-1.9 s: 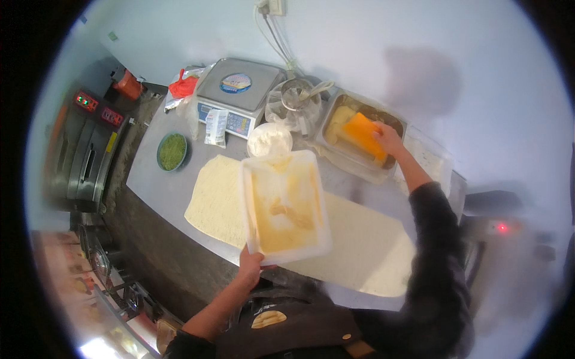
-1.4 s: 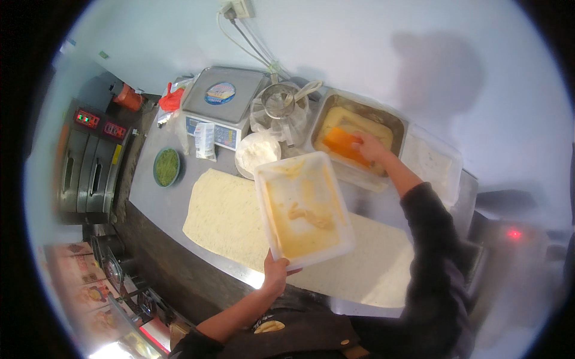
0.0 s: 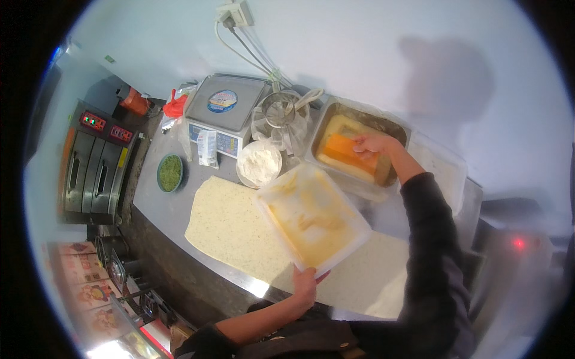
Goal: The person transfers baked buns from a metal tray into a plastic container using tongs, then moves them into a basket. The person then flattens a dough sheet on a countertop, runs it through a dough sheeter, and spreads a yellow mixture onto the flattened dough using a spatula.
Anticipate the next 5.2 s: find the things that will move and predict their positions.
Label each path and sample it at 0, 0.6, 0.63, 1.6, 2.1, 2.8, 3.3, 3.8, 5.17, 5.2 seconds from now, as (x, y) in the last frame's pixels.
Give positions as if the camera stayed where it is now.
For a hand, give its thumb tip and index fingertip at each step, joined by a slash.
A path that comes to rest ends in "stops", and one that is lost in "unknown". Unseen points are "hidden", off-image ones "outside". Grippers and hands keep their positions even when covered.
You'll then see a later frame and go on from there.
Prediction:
white rectangular plastic tub: (312, 218) (313, 219) (312, 220) (194, 279) (152, 279) (128, 228) (126, 182) (137, 156) (135, 135) (135, 135)
orange plastic dough scraper: (351, 153) (334, 170) (329, 177) (211, 285) (144, 264) (148, 203) (181, 183) (170, 164) stops
long-handled steel ladle: hidden hidden hidden hidden (172, 160) (172, 160) (172, 160) (172, 160) (162, 148) (161, 148)
left hand: (315, 272)/(306, 254) (317, 267)/(308, 251) (313, 269)/(305, 252) (189, 317)/(190, 301) (160, 311)/(158, 298) (131, 255)/(132, 251) (121, 203)/(123, 201) (125, 175)/(128, 173) (125, 147)/(129, 143) (125, 147)/(129, 143)
right hand: (353, 149)/(350, 143) (344, 169)/(336, 160) (341, 176)/(334, 167) (205, 298)/(198, 301) (131, 275)/(126, 274) (142, 205)/(144, 202) (175, 184)/(181, 180) (159, 143)/(161, 147) (148, 164)/(153, 170) (147, 164)/(151, 170)

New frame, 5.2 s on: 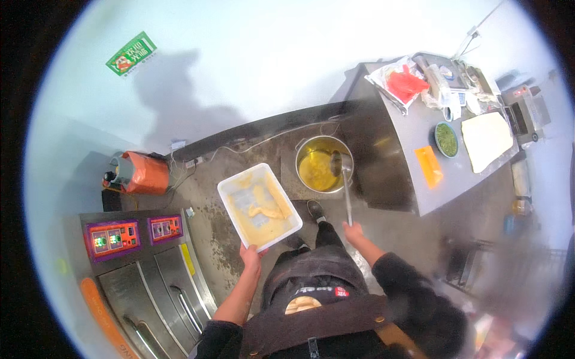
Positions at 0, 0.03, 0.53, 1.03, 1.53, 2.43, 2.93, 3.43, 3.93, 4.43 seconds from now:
white rectangular plastic tub: (260, 207) (259, 208) (265, 205) (271, 188) (297, 159) (283, 160) (276, 160) (287, 179) (283, 178) (302, 211)
long-handled steel ladle: (345, 184) (345, 184) (355, 189) (361, 185) (357, 182) (348, 189) (366, 179) (348, 182) (348, 169) (362, 184)
left hand: (255, 246)/(249, 233) (254, 246)/(248, 234) (256, 240)/(251, 225) (262, 221)/(256, 205) (281, 190)/(276, 173) (271, 194)/(266, 179) (265, 202)/(261, 189) (294, 224)/(280, 214) (301, 223)/(284, 220) (313, 261)/(297, 250)
right hand: (341, 223)/(347, 225) (342, 225)/(349, 226) (354, 232)/(359, 234) (369, 239)/(373, 243) (382, 257)/(385, 255) (377, 270)/(385, 267) (396, 240)/(388, 245) (351, 199)/(353, 203) (357, 191)/(359, 187) (434, 183)/(442, 177)

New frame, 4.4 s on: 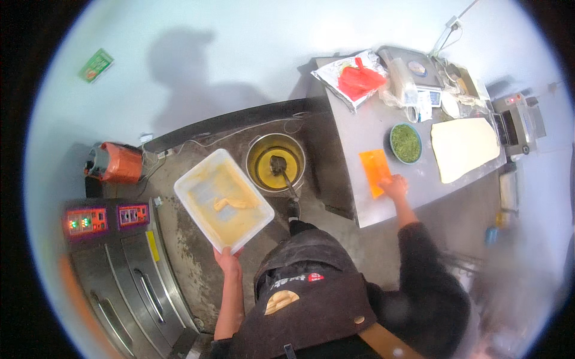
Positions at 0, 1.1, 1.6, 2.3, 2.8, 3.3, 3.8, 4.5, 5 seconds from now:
white rectangular plastic tub: (224, 201) (323, 271) (392, 300) (446, 303) (470, 278) (481, 251) (471, 257) (459, 269) (455, 275)
orange plastic dough scraper: (376, 172) (360, 230) (407, 267) (436, 286) (467, 272) (468, 257) (474, 260) (448, 272) (436, 273)
left hand: (229, 247)/(218, 236) (346, 305)/(321, 302) (414, 313)/(395, 319) (457, 305)/(444, 314) (476, 287)/(467, 291) (486, 268)/(477, 270) (476, 272)/(467, 275) (460, 290)/(450, 288) (456, 295)/(445, 294)
right hand: (378, 185)/(391, 179) (376, 235)/(373, 225) (423, 273)/(423, 267) (449, 291)/(446, 289) (482, 270)/(480, 270) (483, 250)/(480, 254) (490, 255)/(485, 254) (465, 267)/(462, 268) (455, 271)/(451, 272)

